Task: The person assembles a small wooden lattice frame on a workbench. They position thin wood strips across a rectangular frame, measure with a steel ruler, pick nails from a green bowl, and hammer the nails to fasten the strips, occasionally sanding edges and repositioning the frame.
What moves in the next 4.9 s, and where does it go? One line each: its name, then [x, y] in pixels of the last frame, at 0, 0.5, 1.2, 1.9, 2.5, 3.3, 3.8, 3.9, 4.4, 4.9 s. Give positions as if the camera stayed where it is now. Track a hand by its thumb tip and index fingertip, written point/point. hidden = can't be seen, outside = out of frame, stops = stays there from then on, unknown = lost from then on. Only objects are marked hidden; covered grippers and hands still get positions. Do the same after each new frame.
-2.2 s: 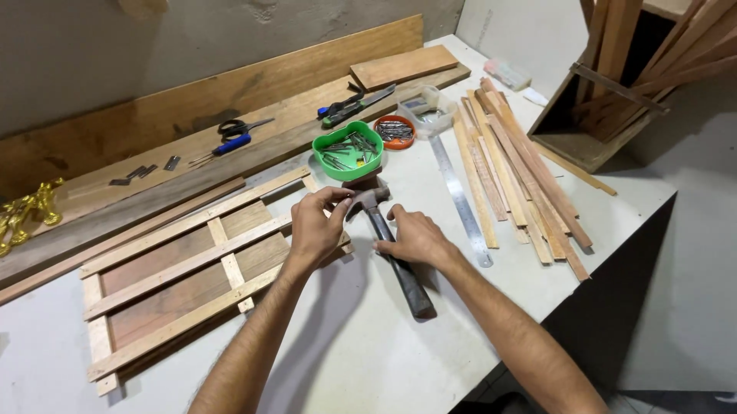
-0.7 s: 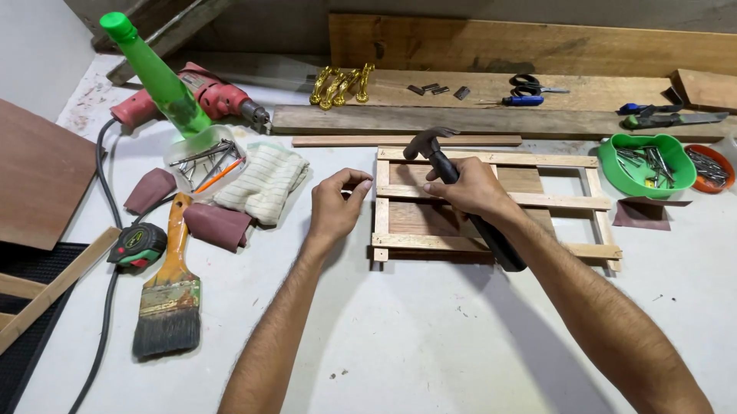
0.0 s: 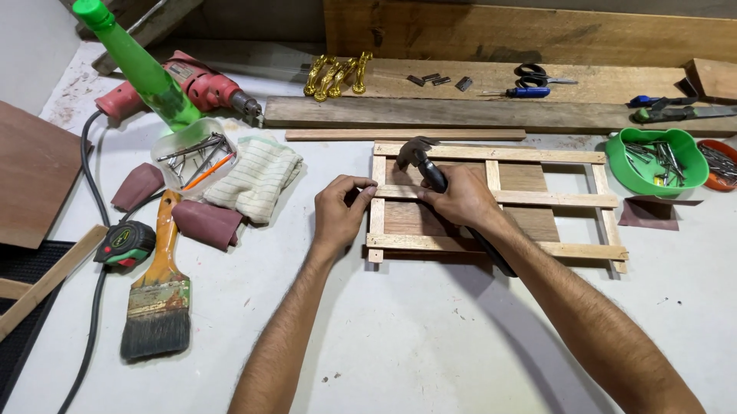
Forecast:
claw hammer with black handle: [454, 205] [451, 208] [450, 207] [451, 208] [457, 219] [450, 208] [458, 213] [457, 212] [457, 195] [445, 211]
left hand: [372, 192]/[373, 188] [372, 193]/[374, 190] [376, 196]/[375, 193] [377, 195]/[376, 193] [381, 196]/[378, 193] [381, 195]/[378, 192] [374, 197]/[375, 192] [372, 197]/[375, 188] [373, 194]/[360, 175] [374, 192]/[360, 174]
right hand: [420, 195]/[433, 191] [421, 200]/[432, 198] [418, 197]/[431, 192] [424, 195]/[430, 187] [424, 201]/[426, 201] [421, 187]/[420, 191] [426, 201]/[436, 202] [425, 200]/[437, 204] [426, 176]/[425, 180] [412, 186]/[409, 180]

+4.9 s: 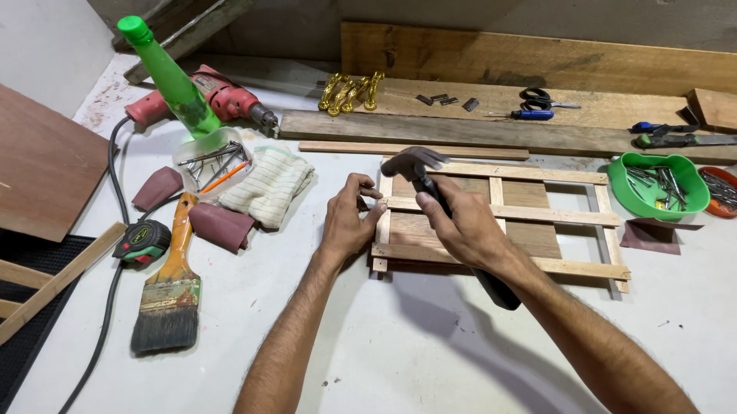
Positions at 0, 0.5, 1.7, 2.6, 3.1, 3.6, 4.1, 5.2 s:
claw hammer with black handle: [453, 223] [457, 224] [625, 287] outside outside stops
wooden lattice frame: [499, 215] [498, 214] [504, 227] [504, 227] [504, 227] [504, 227] [479, 232] [483, 236]
left hand: [384, 202]/[371, 185] [386, 203]/[370, 185] [450, 190]/[449, 173] [721, 343]/outside [714, 322]/outside [497, 244]/[499, 213] [382, 231]/[351, 209] [372, 231]/[355, 226]
right hand: [422, 198]/[419, 192] [426, 198]/[424, 205] [583, 230]/[581, 250] outside outside [543, 262]/[566, 245] [518, 263]/[541, 253] [511, 289]/[509, 277]

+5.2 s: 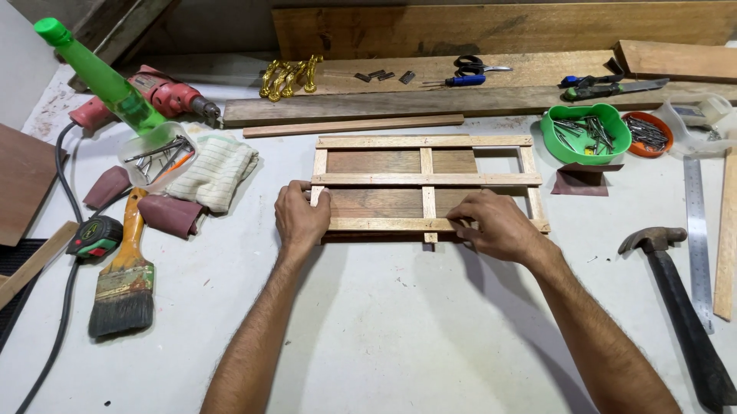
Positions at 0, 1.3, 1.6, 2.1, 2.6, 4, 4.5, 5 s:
wooden lattice frame: [427, 185] [388, 187] [384, 187] [379, 185] [371, 183] [362, 188] stops
left hand: [324, 194]/[309, 192] [289, 197]/[263, 188] [380, 179]/[364, 160] [460, 179]/[458, 173] [449, 183]/[449, 174] [441, 187]/[440, 183] [406, 187]/[385, 167] [376, 195]/[355, 189]
right hand: [455, 230]/[453, 220] [414, 232]/[413, 223] [478, 181]/[480, 171] [499, 164]/[493, 177] [486, 173]/[482, 176] [475, 183]/[474, 174] [464, 191]/[476, 176] [466, 191]/[478, 175]

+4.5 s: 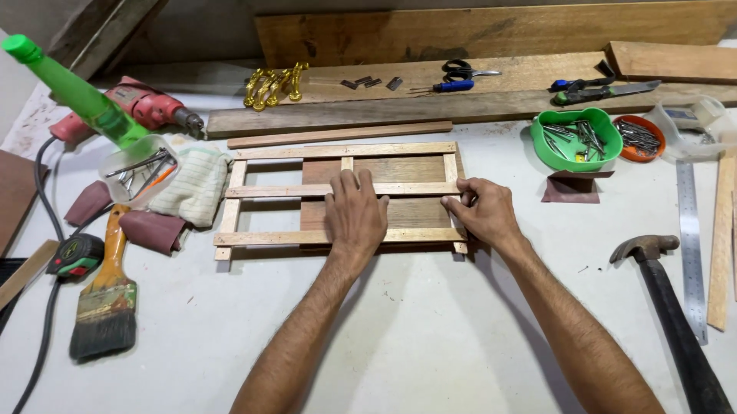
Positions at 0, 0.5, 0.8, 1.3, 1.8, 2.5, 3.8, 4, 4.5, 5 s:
wooden lattice frame: [346, 195] [347, 196] [347, 198] [344, 198] [335, 203] [336, 191] [331, 180] stops
left hand: [387, 199]/[365, 179] [357, 207]/[336, 202] [359, 209]/[337, 202] [428, 201]/[424, 190] [441, 196]/[441, 189] [440, 188]/[438, 180] [624, 134]/[626, 123] [618, 124]/[619, 117] [612, 121]/[609, 119] [666, 144]/[673, 134]
right hand: [446, 201]/[459, 185] [448, 201]/[461, 184] [448, 202]/[460, 186] [446, 203]/[459, 186] [445, 202]/[456, 181] [463, 197]/[466, 177] [682, 157]/[675, 155] [650, 150]/[644, 146] [633, 143]/[631, 142] [682, 145]/[680, 157]

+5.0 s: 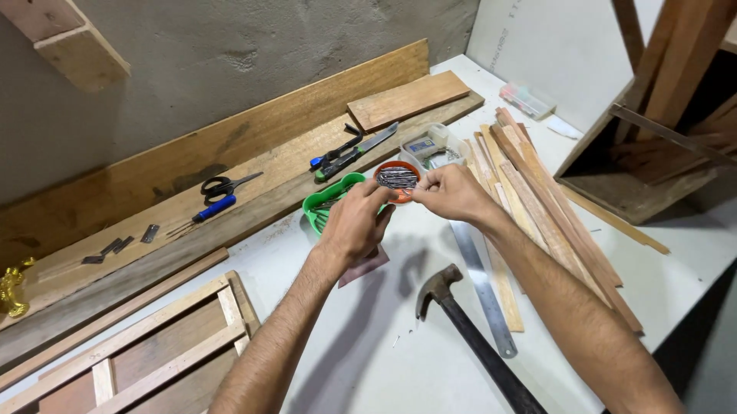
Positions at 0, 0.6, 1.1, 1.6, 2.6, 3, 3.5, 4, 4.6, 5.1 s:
claw hammer with black handle: [472, 339] [482, 352] [452, 305] [309, 328] [296, 331] [294, 327] [298, 326] [298, 327] [293, 328] [298, 323]
wooden lattice frame: [121, 380] [121, 380] [121, 380] [121, 380] [143, 402] [141, 404] [139, 406] [136, 409] outside outside
small nail: [408, 191] [438, 252] [344, 276] [177, 352] hidden hidden hidden hidden [233, 323] [231, 328]
left hand: [393, 211]/[393, 199] [435, 257]/[437, 255] [345, 283]/[342, 275] [178, 356]/[178, 351] [211, 355]/[210, 353] [254, 373]/[254, 365] [259, 369]/[259, 359] [259, 369]/[259, 359] [232, 327]/[234, 321] [231, 332]/[231, 328]
right hand: [416, 194]/[423, 203] [443, 304]/[455, 299] [422, 282]/[430, 292] [243, 334]/[268, 317] [230, 345]/[262, 322] [231, 342]/[261, 316] [236, 340]/[263, 313] [236, 340]/[263, 315] [232, 340]/[258, 317] [239, 334]/[263, 312]

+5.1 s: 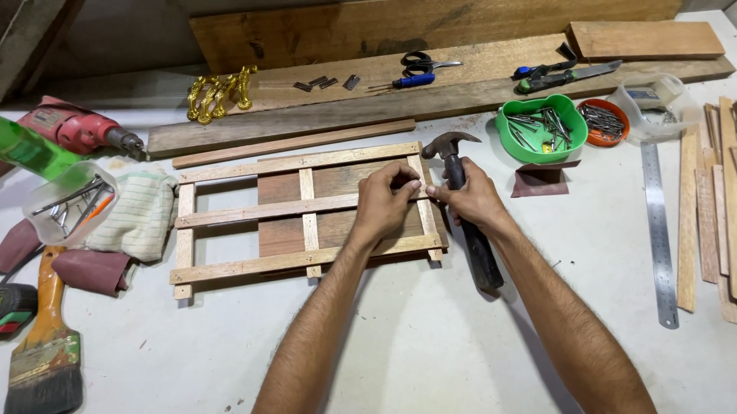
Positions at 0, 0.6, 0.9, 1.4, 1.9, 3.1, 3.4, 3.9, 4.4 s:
claw hammer with black handle: [468, 207] [475, 211] [501, 226] [489, 235] [487, 241] [489, 236] [492, 229] [536, 244] [589, 278]
left hand: [418, 185]/[417, 182] [420, 187]/[421, 186] [422, 187]/[421, 185] [424, 192]/[419, 190] [418, 190]/[418, 188] [407, 199]/[410, 180] [405, 200]/[410, 179] [428, 205]/[429, 177] [534, 252]/[536, 229]
right hand: [425, 189]/[448, 181] [453, 182]/[459, 185] [466, 194]/[472, 195] [455, 206]/[464, 208] [452, 209]/[457, 209] [454, 203]/[459, 206] [463, 188]/[463, 203] [502, 229]/[507, 239] [556, 260]/[569, 253]

